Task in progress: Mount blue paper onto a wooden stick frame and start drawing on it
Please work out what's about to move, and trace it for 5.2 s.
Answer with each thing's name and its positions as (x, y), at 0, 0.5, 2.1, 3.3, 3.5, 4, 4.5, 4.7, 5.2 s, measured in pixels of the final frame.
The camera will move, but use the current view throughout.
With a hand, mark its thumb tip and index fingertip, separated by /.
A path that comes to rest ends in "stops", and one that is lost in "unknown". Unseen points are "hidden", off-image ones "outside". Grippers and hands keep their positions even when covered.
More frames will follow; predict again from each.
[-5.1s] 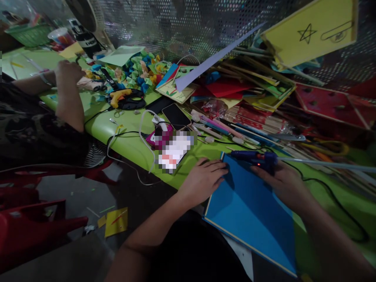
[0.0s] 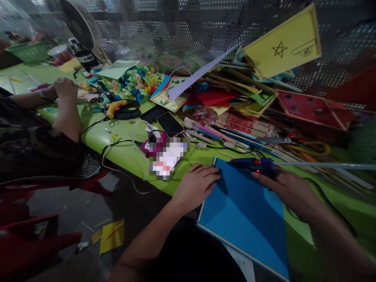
dark blue hot glue gun: (258, 165) (257, 165) (263, 166) (273, 170) (268, 171) (269, 172) (269, 172) (266, 171) (260, 169)
right hand: (253, 172)/(267, 185) (250, 171)/(267, 186) (272, 179)/(252, 176) (261, 177)/(275, 188) (258, 176)/(276, 190) (260, 178)/(274, 193) (266, 180)/(268, 187) unknown

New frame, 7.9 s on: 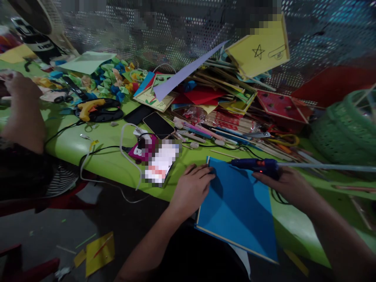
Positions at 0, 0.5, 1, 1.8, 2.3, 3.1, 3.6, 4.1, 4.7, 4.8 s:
dark blue hot glue gun: (262, 166) (264, 166) (262, 169) (258, 167) (263, 169) (272, 171) (264, 169) stops

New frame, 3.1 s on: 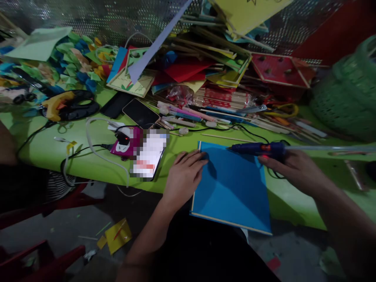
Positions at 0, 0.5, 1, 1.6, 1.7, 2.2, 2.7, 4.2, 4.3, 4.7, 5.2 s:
dark blue hot glue gun: (266, 150) (258, 149) (257, 148) (256, 148) (257, 148) (258, 149) (254, 150) (259, 152) (262, 152) (258, 151) (275, 153)
right hand: (260, 158)/(281, 171) (252, 157)/(276, 170) (248, 155)/(263, 168) (248, 156)/(267, 168) unknown

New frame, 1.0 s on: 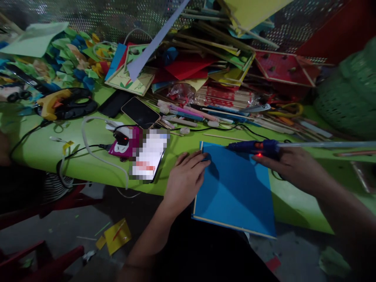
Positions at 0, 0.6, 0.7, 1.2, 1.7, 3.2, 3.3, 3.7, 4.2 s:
dark blue hot glue gun: (261, 148) (260, 148) (260, 149) (262, 150) (258, 150) (263, 153) (266, 153) (262, 151) (281, 154)

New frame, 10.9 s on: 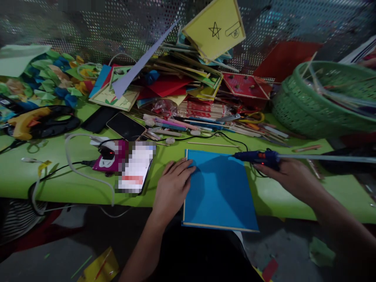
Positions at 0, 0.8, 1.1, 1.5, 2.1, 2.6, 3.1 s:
dark blue hot glue gun: (263, 158) (267, 158) (266, 158) (276, 159) (276, 160) (274, 160) (266, 159)
right hand: (255, 162)/(276, 176) (258, 163)/(279, 177) (258, 163)/(279, 177) (266, 164)/(291, 179) (266, 165)/(287, 179) (266, 165)/(287, 179) (260, 162)/(280, 177)

